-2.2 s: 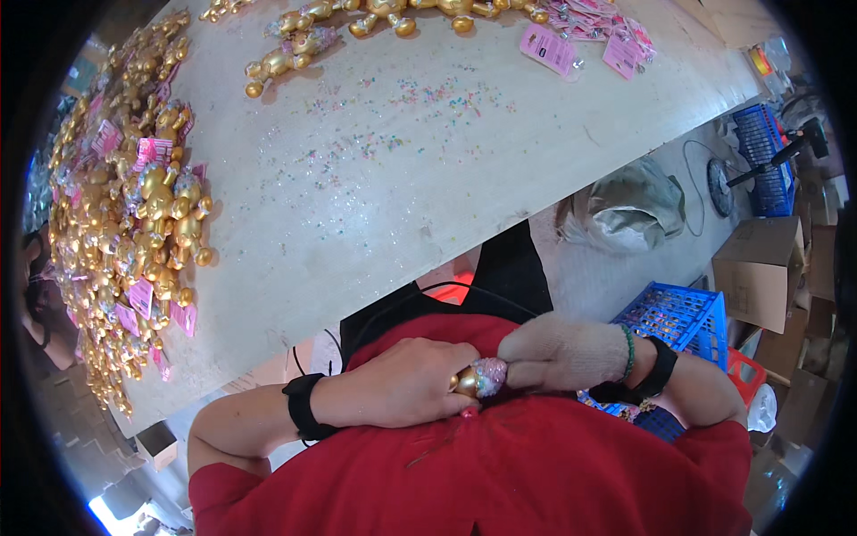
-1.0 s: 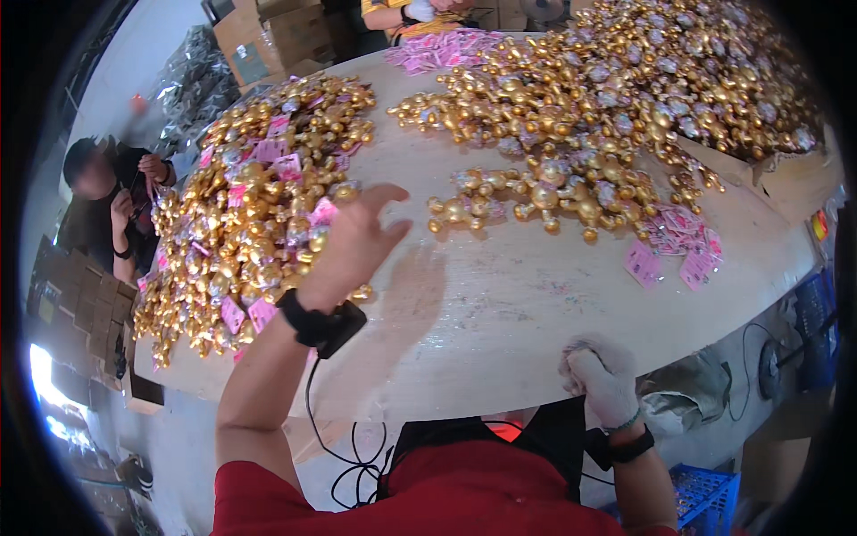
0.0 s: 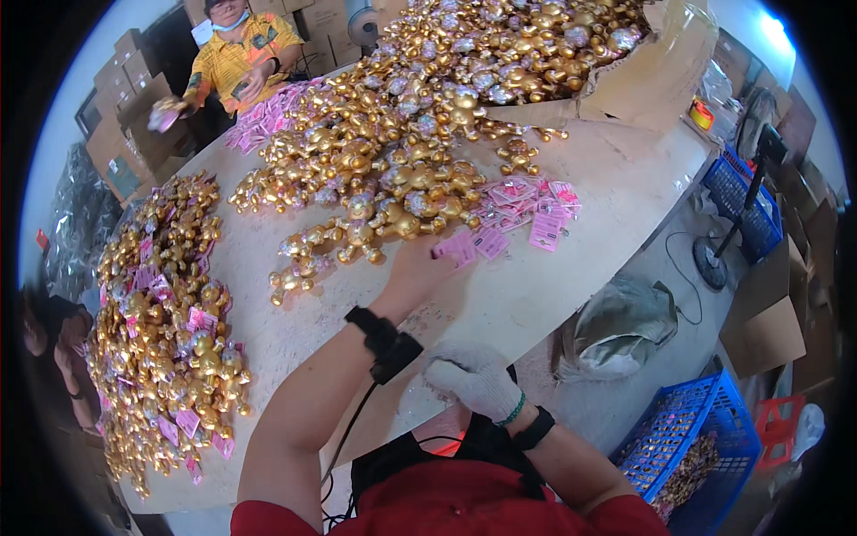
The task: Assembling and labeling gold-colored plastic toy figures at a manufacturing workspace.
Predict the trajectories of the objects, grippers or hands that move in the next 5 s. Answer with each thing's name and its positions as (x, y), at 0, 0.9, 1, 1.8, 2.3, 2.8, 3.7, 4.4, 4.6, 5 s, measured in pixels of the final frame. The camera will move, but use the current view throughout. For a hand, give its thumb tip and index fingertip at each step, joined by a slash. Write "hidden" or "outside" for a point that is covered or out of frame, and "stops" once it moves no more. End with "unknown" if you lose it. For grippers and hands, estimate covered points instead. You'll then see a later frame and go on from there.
pink label tag: (455, 248) (424, 350) (433, 364) (451, 406) (452, 433) (452, 457) hidden hidden hidden (454, 395)
gold toy figure: (297, 277) (297, 277) (297, 277) (297, 277) (297, 277) (297, 277) (297, 277) (311, 272) (320, 267) (308, 309)
left hand: (454, 262)/(443, 260) (427, 379)/(438, 370) (426, 379)/(439, 367) (406, 393)/(409, 386) (429, 421)/(433, 420) (401, 420)/(394, 409) (401, 447)/(398, 439) (319, 291)/(310, 266) (327, 281)/(314, 252) (320, 324)/(313, 292)
right hand: (433, 369)/(426, 377) (433, 350)/(430, 355) (442, 356)/(437, 361) (449, 398)/(457, 402) (404, 452)/(397, 371) (398, 416)/(389, 402) (400, 451)/(395, 441) (427, 351)/(424, 354) (442, 339)/(437, 347) (437, 353)/(430, 359)

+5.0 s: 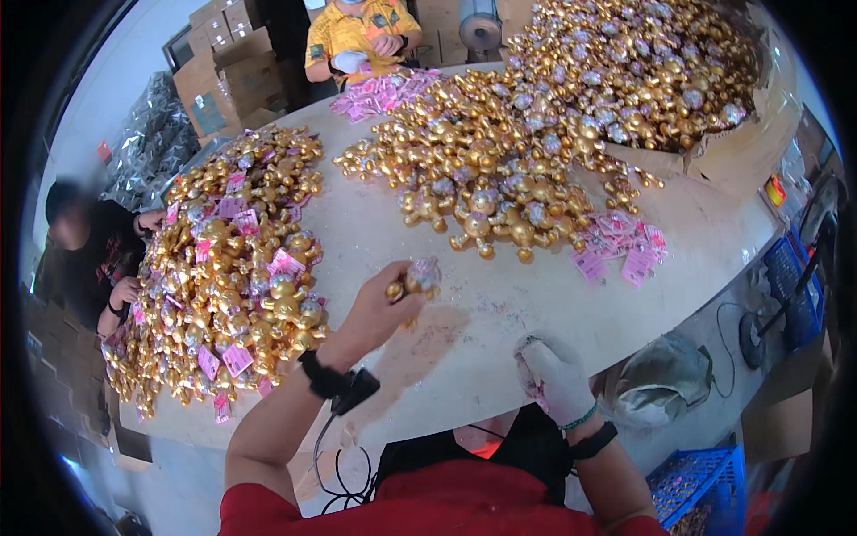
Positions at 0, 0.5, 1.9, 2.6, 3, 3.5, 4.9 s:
pink label tag: (538, 394) hidden hidden (521, 451) (192, 203) hidden hidden
gold toy figure: (412, 284) (454, 463) (474, 496) (455, 437) hidden hidden hidden
pink label tag: (591, 265) (591, 265) (591, 265) (591, 265) (591, 265) (591, 265) (524, 324)
left hand: (421, 302)/(419, 269) (456, 473)/(471, 455) (475, 514)/(487, 496) (456, 451)/(467, 421) (187, 211)/(179, 206) (473, 275)/(478, 260) (527, 339)/(533, 335)
right hand: (528, 353)/(520, 358) (503, 452)/(509, 447) (504, 503)/(511, 502) (533, 457)/(517, 425) (516, 402)/(512, 398) (541, 360)/(533, 357) (528, 351)/(522, 324)

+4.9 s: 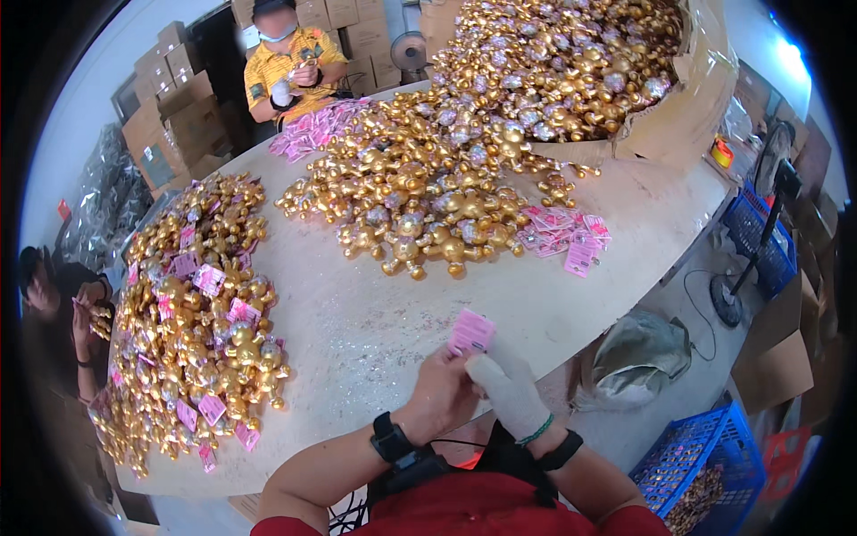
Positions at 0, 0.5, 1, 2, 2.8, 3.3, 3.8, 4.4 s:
pink label tag: (471, 334) (486, 416) (483, 418) hidden hidden hidden (516, 390) hidden
gold toy figure: (406, 247) (406, 247) (406, 247) (406, 247) (406, 247) (405, 235) (423, 329) (435, 351)
left hand: (478, 348)/(484, 342) (475, 394)/(481, 387) (456, 414)/(466, 418) (473, 418)/(478, 419) (410, 279)/(394, 267) (409, 240)/(403, 247) (419, 340)/(411, 321) (446, 406)/(417, 338)
right hand: (478, 358)/(470, 334) (474, 402)/(478, 405) (475, 420)/(458, 407) (452, 439)/(440, 382) (493, 342)/(487, 347) (492, 350)/(484, 345) (495, 345)/(484, 343) (452, 381)/(446, 371)

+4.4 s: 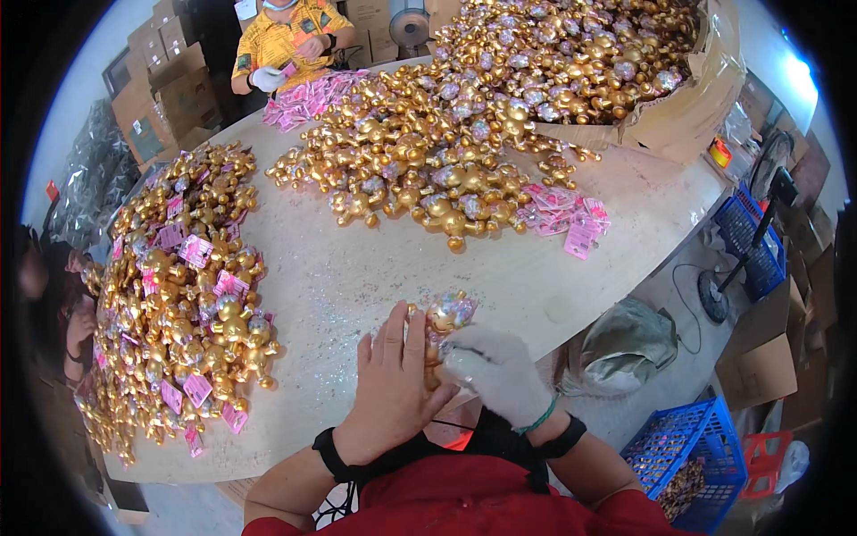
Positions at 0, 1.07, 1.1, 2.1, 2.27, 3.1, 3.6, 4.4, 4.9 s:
gold toy figure: (439, 328) (388, 410) (391, 411) (424, 462) (432, 473) (439, 473) (452, 491) (348, 394) hidden
left hand: (443, 387)/(416, 314) (414, 433)/(432, 383) (416, 436)/(433, 388) (438, 491)/(453, 454) (445, 501)/(461, 469) (451, 502)/(466, 477) (460, 514)/(468, 491) (391, 405)/(390, 361) (221, 244)/(201, 220)
right hand: (451, 361)/(445, 350) (451, 399)/(446, 389) (452, 402)/(447, 391) (474, 455)/(480, 448) (479, 468)/(488, 461) (489, 471)/(492, 468) (496, 492)/(502, 487) (492, 382)/(473, 360) (497, 337)/(493, 329)

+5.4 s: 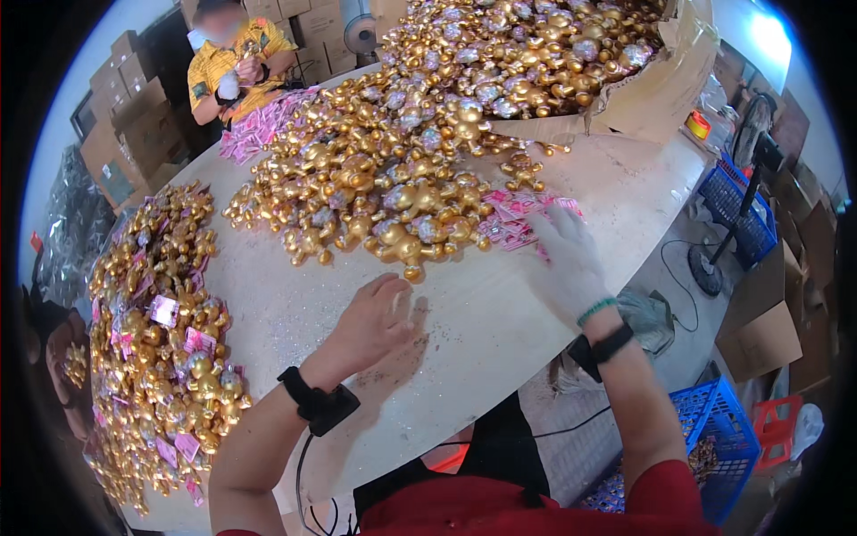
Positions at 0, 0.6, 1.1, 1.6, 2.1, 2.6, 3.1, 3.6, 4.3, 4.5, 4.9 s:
gold toy figure: (400, 247) (400, 247) (403, 261) (392, 278) (389, 288) stops
pink label tag: hidden hidden hidden (589, 231) (584, 227) (589, 240) (458, 373) (464, 384) hidden hidden hidden
left hand: (407, 328)/(405, 283) (420, 328)/(411, 271) (412, 303)/(403, 272) (409, 330)/(415, 294) (418, 371)/(419, 332) (439, 373)/(436, 343) (459, 357)/(453, 365) (419, 391)/(417, 410) (469, 450)/(466, 443) (468, 441)/(450, 435) (447, 412)/(435, 405)
right hand: (533, 255)/(534, 222) (546, 238)/(533, 211) (512, 313)/(508, 274) (555, 286)/(565, 257) (582, 244)/(585, 235) (595, 247)/(583, 240) (481, 352)/(470, 345) (480, 366)/(475, 358) (453, 467)/(440, 408) (454, 453)/(450, 420) (462, 444)/(466, 430)

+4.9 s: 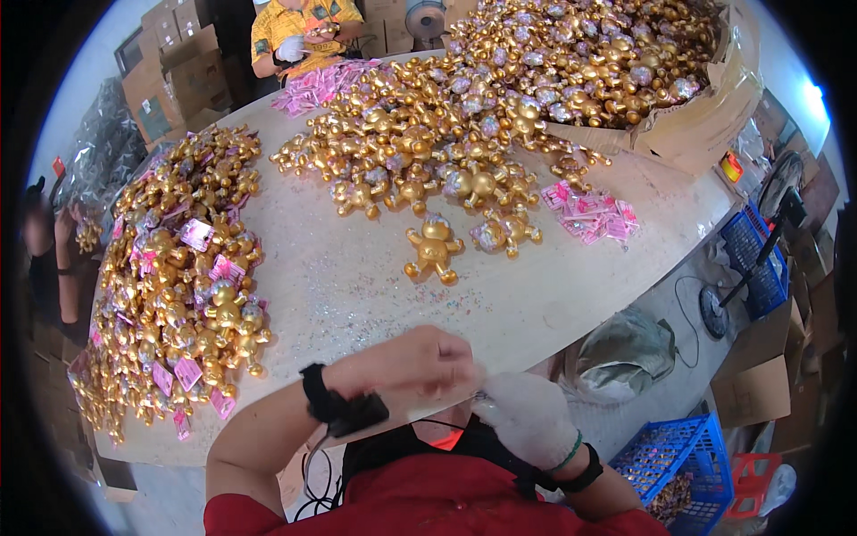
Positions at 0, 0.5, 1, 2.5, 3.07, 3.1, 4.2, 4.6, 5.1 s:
gold toy figure: (434, 249) (434, 250) (422, 395) (452, 487) (465, 479) (464, 476) hidden hidden hidden
left hand: (473, 370)/(460, 365) (451, 254)/(422, 234) (429, 411)/(422, 364) (454, 506)/(450, 472) (457, 497)/(449, 472) (456, 494)/(448, 468) (201, 310)/(177, 273) (355, 386)/(379, 344) (425, 365)/(439, 316)
right hand: (478, 407)/(485, 394) (492, 403)/(488, 397) (493, 404)/(495, 393) (483, 491)/(483, 487) (472, 482)/(482, 481) (472, 477)/(479, 477) (493, 398)/(487, 390) (535, 460)/(533, 465) (531, 438)/(532, 442)

